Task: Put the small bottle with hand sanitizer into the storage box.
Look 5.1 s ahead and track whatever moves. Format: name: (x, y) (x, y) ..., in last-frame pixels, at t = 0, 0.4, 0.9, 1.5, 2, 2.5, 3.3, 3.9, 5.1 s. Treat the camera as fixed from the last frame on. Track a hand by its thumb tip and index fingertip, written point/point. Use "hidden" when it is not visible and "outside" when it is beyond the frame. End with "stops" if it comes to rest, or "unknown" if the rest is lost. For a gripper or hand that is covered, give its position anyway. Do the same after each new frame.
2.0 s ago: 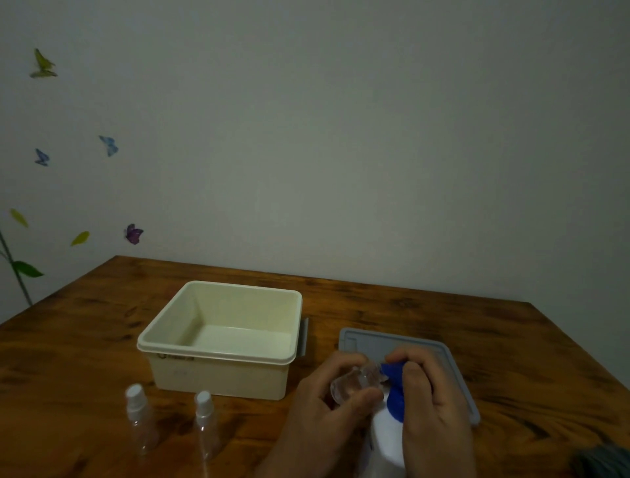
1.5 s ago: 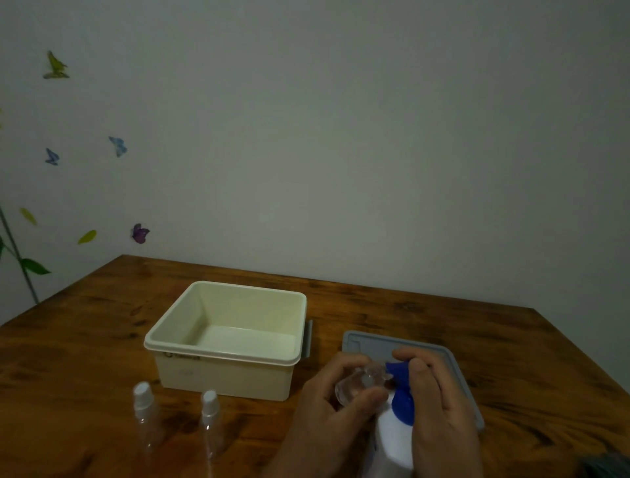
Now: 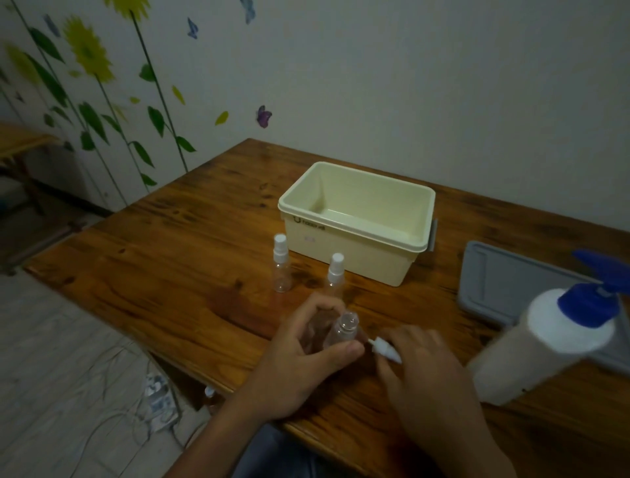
small clear plastic bottle: (341, 333) (342, 330) (340, 336) (335, 340) (336, 342) (337, 341) (337, 343) (337, 346) (331, 339)
white spray cap with dip tube: (388, 351) (459, 321) (416, 323) (364, 322) (363, 320) (364, 326) (367, 327) (372, 328) (363, 320)
left hand: (358, 344)/(351, 324) (356, 346)/(352, 327) (357, 348)/(351, 329) (355, 347)/(360, 322) (356, 351)/(360, 325) (357, 351)/(362, 325) (363, 354)/(365, 327) (360, 355)/(366, 332) (349, 344)/(360, 316)
right hand: (371, 341)/(370, 311) (419, 350)/(425, 307) (395, 342)/(389, 311) (343, 338)/(341, 321) (344, 356)/(354, 301) (341, 349)/(361, 318) (359, 348)/(355, 326) (346, 344)/(366, 338) (338, 338)/(352, 331)

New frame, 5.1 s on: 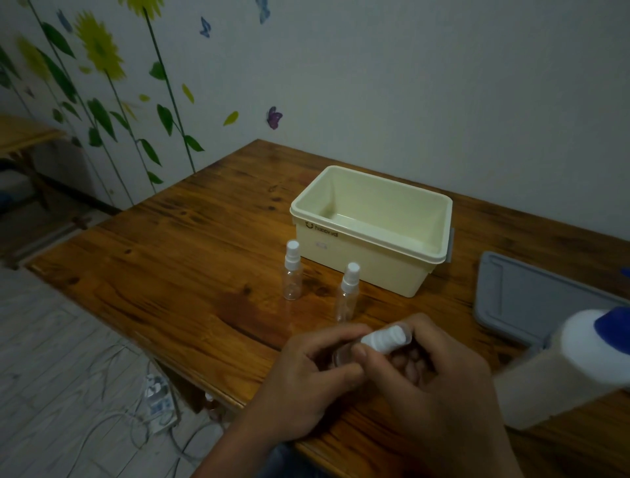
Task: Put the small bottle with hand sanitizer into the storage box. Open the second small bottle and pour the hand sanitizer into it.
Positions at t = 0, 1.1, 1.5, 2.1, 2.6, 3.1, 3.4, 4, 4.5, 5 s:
small clear plastic bottle: (346, 355) (370, 373) (431, 336) (383, 201) (344, 174) (333, 222) (328, 226) (328, 214) (329, 222) (329, 222)
white spray cap with dip tube: (385, 339) (411, 345) (473, 283) (410, 148) (353, 148) hidden hidden hidden (333, 216) (333, 216)
small clear plastic bottle: (346, 302) (346, 302) (346, 302) (346, 302) (346, 302) (346, 302) (346, 302) (346, 302) (346, 302) (374, 290)
white spray cap with dip tube: (352, 273) (352, 273) (352, 273) (352, 273) (352, 273) (352, 273) (352, 273) (352, 273) (352, 273) (411, 275)
left hand: (366, 361)/(378, 332) (403, 375)/(404, 375) unknown
right hand: (359, 358)/(372, 350) (367, 360)/(398, 367) (437, 312)/(425, 303) (383, 140)/(396, 185) (340, 144)/(343, 172) (334, 203)/(340, 218) (329, 213)/(335, 229) (334, 191)/(342, 205) (350, 238)/(359, 236) (399, 276)/(402, 279)

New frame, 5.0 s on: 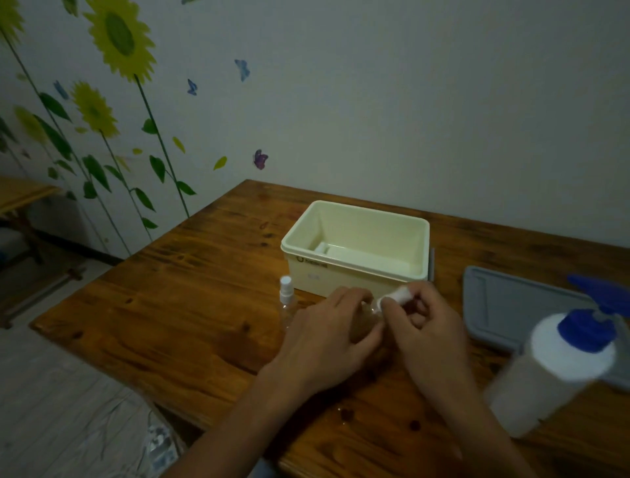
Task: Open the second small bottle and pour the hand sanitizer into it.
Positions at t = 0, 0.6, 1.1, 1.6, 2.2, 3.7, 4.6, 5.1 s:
small clear plastic bottle: (366, 314) (366, 329) (365, 338) (376, 331) (368, 329) (339, 300) (418, 308) (499, 288)
white spray cap with dip tube: (397, 298) (421, 319) (419, 327) (429, 327) (424, 323) (393, 354) (409, 365) (409, 365)
left hand: (387, 320)/(374, 281) (390, 332)/(394, 308) (392, 335)/(397, 320) (400, 337)/(404, 315) (396, 335)/(398, 316) (357, 298)/(361, 285) (451, 311)/(453, 290) (538, 292)/(542, 264)
right hand: (385, 300)/(387, 303) (402, 307)/(403, 322) (396, 312)/(399, 324) (409, 311)/(407, 320) (406, 323)/(409, 312) (373, 350)/(370, 333) (492, 341)/(503, 374) (617, 274)/(584, 269)

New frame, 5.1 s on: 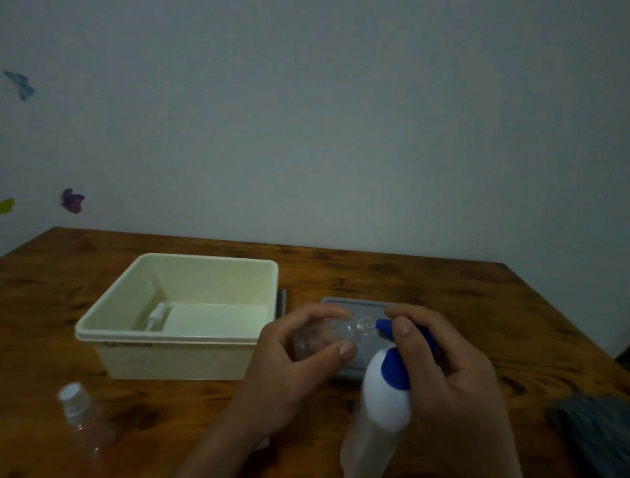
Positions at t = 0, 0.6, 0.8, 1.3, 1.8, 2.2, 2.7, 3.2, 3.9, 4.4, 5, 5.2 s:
small clear plastic bottle: (333, 334) (332, 346) (334, 351) (333, 356) (340, 362) (336, 363) (335, 362) (337, 367) stops
left hand: (352, 346)/(354, 313) (361, 363)/(362, 315) (363, 370)/(362, 320) (366, 372)/(360, 320) (370, 387)/(365, 323) (370, 386)/(363, 327) (368, 381)/(355, 318) (377, 388)/(364, 326) (371, 387)/(369, 327) (375, 395)/(366, 329) (383, 397)/(367, 328) (371, 392)/(368, 334)
right hand: (402, 321)/(383, 315) (393, 317)/(368, 310) (396, 324)/(369, 313) (403, 316)/(373, 309) (407, 331)/(371, 327) (398, 328)/(371, 318) (406, 329)/(383, 309) (406, 336)/(375, 320) (406, 335)/(376, 336) (402, 336)/(374, 343) (411, 341)/(376, 323) (407, 341)/(373, 333)

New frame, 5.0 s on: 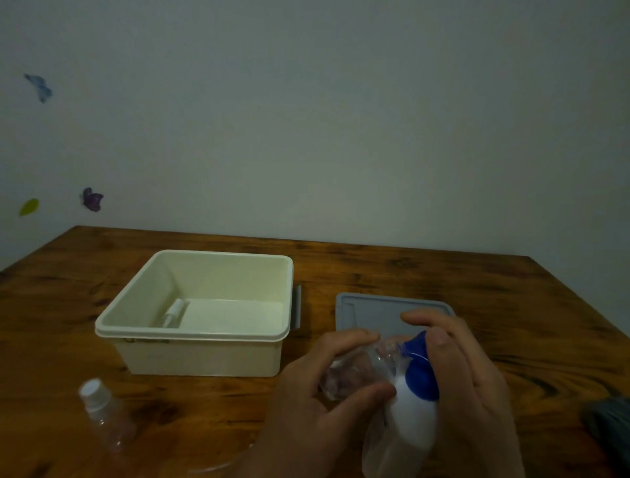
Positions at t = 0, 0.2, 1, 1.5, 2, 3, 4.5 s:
left hand: (405, 401)/(388, 328) (392, 395)/(388, 334) (399, 392)/(392, 329) (388, 392)/(383, 327) (403, 399)/(388, 328) (398, 400)/(392, 332) (408, 405)/(392, 333)

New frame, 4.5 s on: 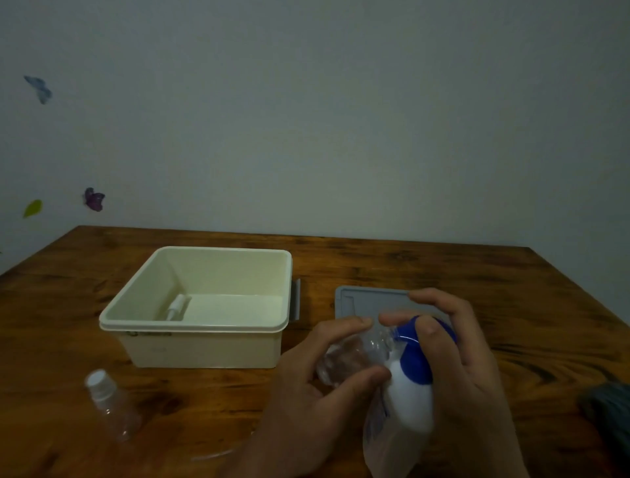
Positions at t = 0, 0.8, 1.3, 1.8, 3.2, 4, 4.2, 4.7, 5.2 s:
right hand: (428, 334)/(402, 304) (432, 333)/(399, 314) (432, 330)/(392, 321) (420, 333)/(391, 341) (419, 341)/(397, 324) (433, 336)/(401, 311) (435, 340)/(399, 314) (426, 333)/(397, 327) (398, 333)/(383, 329)

